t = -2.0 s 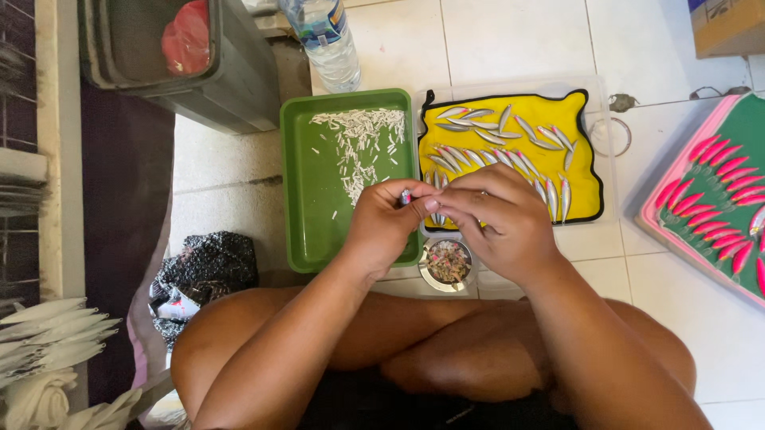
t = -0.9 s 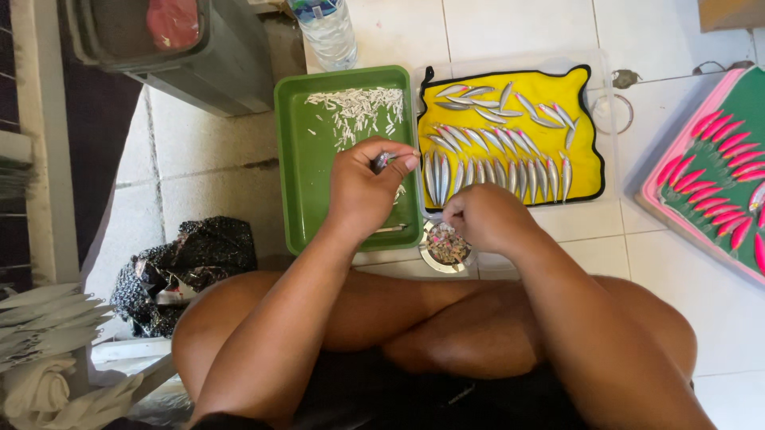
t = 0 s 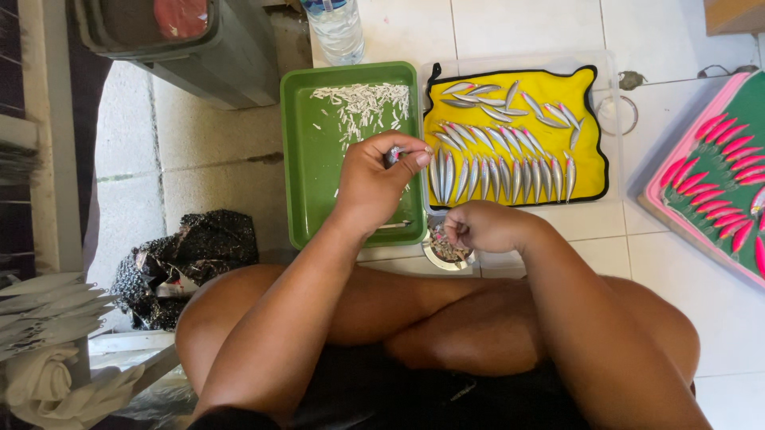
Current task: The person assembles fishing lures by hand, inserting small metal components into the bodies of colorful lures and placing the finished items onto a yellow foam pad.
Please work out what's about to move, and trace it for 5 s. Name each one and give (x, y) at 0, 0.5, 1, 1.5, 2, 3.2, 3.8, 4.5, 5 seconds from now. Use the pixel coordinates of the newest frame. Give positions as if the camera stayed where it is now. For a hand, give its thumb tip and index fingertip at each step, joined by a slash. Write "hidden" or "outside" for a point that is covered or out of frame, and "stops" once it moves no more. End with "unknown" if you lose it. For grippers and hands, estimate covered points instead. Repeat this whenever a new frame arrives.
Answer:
silver lure with pink head: (393, 155) (394, 156) (396, 156) (397, 156) (395, 156) (411, 169) (415, 164) (412, 166) (423, 142)
left hand: (430, 154)/(428, 146) (432, 154)/(429, 147) (433, 154)/(430, 147) (431, 155)/(429, 147) (431, 157)/(427, 147) (452, 181)/(452, 171) (453, 171)/(456, 160) (455, 160)/(453, 153) (426, 146)/(441, 134)
right hand: (461, 238)/(451, 244) (453, 253)/(462, 241) (449, 244)/(450, 244) (457, 239)/(459, 240) (455, 243)/(461, 244) (463, 180)/(446, 186) (458, 170)/(451, 174) (459, 158)/(457, 153) (472, 154)/(471, 149)

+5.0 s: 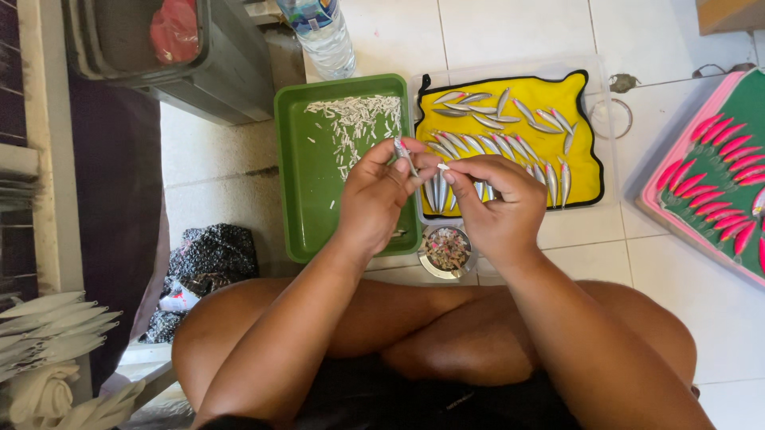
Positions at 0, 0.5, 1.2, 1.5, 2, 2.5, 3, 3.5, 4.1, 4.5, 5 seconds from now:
left hand: (409, 160)/(423, 148) (423, 169)/(420, 154) (424, 169)/(421, 156) (423, 170)/(421, 155) (423, 170)/(422, 156) (424, 169)/(423, 155) (424, 170)/(424, 151) (426, 170)/(425, 148) (427, 171)/(424, 148) (426, 170)/(422, 145) (420, 169)/(423, 142)
right hand: (452, 168)/(450, 164) (443, 169)/(438, 166) stops

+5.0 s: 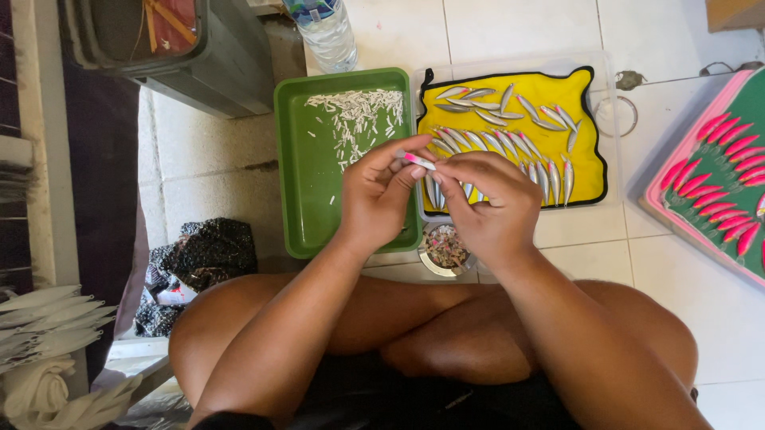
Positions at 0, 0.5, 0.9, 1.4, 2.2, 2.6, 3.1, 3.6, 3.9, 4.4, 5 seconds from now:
silver lure with pink head: (420, 161) (426, 173) (428, 176) (430, 181) (431, 179) (429, 176) (428, 175) (424, 170) (424, 171) stops
left hand: (423, 165)/(426, 137) (427, 171)/(436, 134) (427, 173)/(438, 134) (430, 178)/(441, 141) (430, 177)/(439, 142) (428, 174)/(435, 138) (431, 177)/(440, 145) (426, 171)/(435, 136) stops
right hand: (445, 170)/(436, 164) (436, 172)/(439, 162) (434, 178)/(439, 165) (432, 183)/(440, 171) (434, 182)/(439, 170) (436, 178)/(438, 167) (429, 191)/(436, 170) (428, 191)/(435, 164) (427, 192)/(435, 169) (430, 190)/(438, 167) (434, 184)/(440, 166)

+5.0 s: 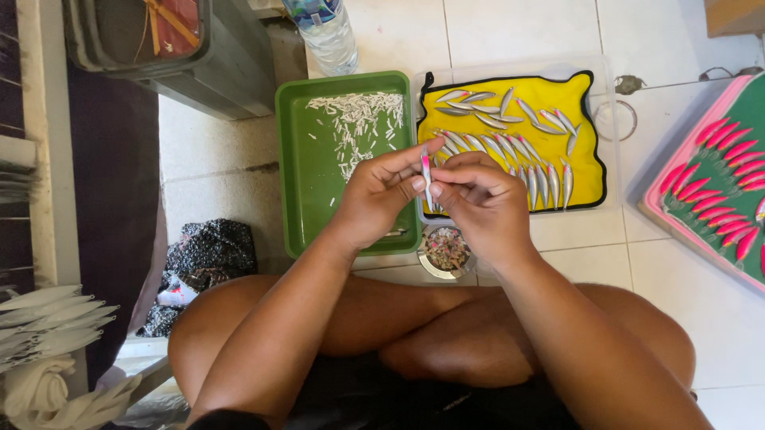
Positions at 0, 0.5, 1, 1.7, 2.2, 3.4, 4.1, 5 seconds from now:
silver lure with pink head: (427, 178) (426, 181) (425, 184) (425, 168) (424, 167) (421, 168) (424, 165) (437, 157)
left hand: (426, 178)/(437, 139) (426, 188)/(437, 145) (424, 187)/(433, 147) (422, 170)/(426, 149) (427, 173)/(429, 147) (426, 176)/(428, 148) (429, 177)/(428, 133) (439, 188)/(430, 131)
right hand: (433, 187)/(438, 170) (429, 191)/(437, 174) (431, 188)/(435, 172) (426, 193)/(442, 158) (444, 180)/(441, 169) (443, 183)/(438, 176) (440, 176)/(444, 170) (450, 169)/(445, 155)

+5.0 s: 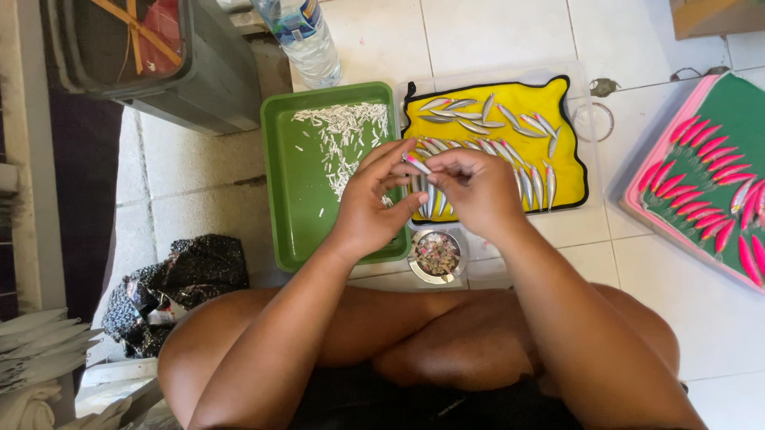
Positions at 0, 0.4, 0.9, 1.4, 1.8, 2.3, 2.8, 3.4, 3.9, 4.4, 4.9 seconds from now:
silver lure with pink head: (420, 165) (525, 137) (519, 153) stops
silver lure with pink head: (552, 143) (552, 143) (552, 143) (557, 139) (496, 153) (381, 178) hidden hidden hidden (399, 188) (381, 189)
left hand: (423, 195)/(411, 141) (397, 189)/(394, 152) (399, 191)/(401, 161) (401, 197)/(406, 169) (417, 198)/(426, 172) (389, 186)/(391, 180) (357, 172)/(361, 176) (354, 204)/(359, 204) (358, 193)/(355, 190) (405, 182)/(410, 182) (414, 185)/(416, 183)
right hand: (433, 176)/(428, 162) (538, 147)/(528, 141) (555, 155)/(557, 154) (551, 155)/(566, 159) (532, 159)/(527, 165) (466, 185)/(460, 172) (465, 185)/(455, 174) (451, 193)/(443, 181) (446, 197)/(439, 186) (422, 184)/(419, 178) (427, 178)/(428, 172)

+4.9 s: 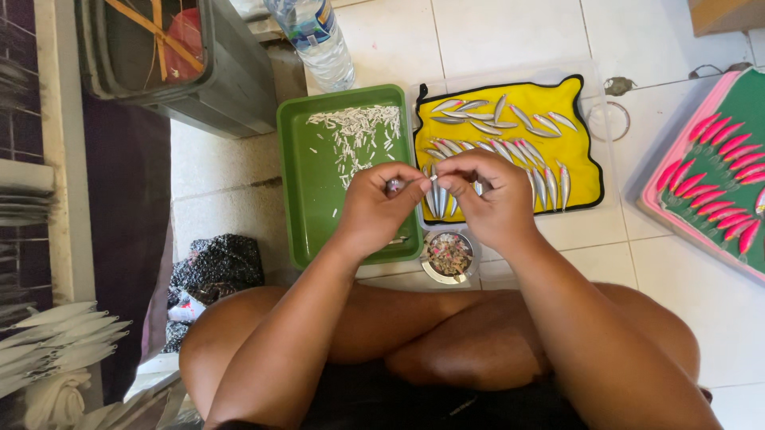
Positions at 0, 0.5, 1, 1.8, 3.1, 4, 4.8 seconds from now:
silver lure with pink head: (394, 185) (402, 188) (400, 189) (396, 191) (395, 192) (364, 181) (369, 183)
small white strip: (433, 177) (432, 184) (432, 181) (429, 174) (428, 175) (398, 158) (405, 165)
left hand: (426, 182)/(428, 181) (433, 187)/(436, 184) (432, 186)/(433, 182) (431, 183)/(431, 177) (427, 177)/(426, 172) (394, 160)/(394, 153) (402, 164)/(402, 159)
right hand: (439, 175)/(440, 169) (437, 177)/(435, 180) (443, 172)/(430, 174) (447, 169)/(428, 178) (443, 180)/(441, 179) (453, 261)/(448, 265) (439, 255)/(446, 257)

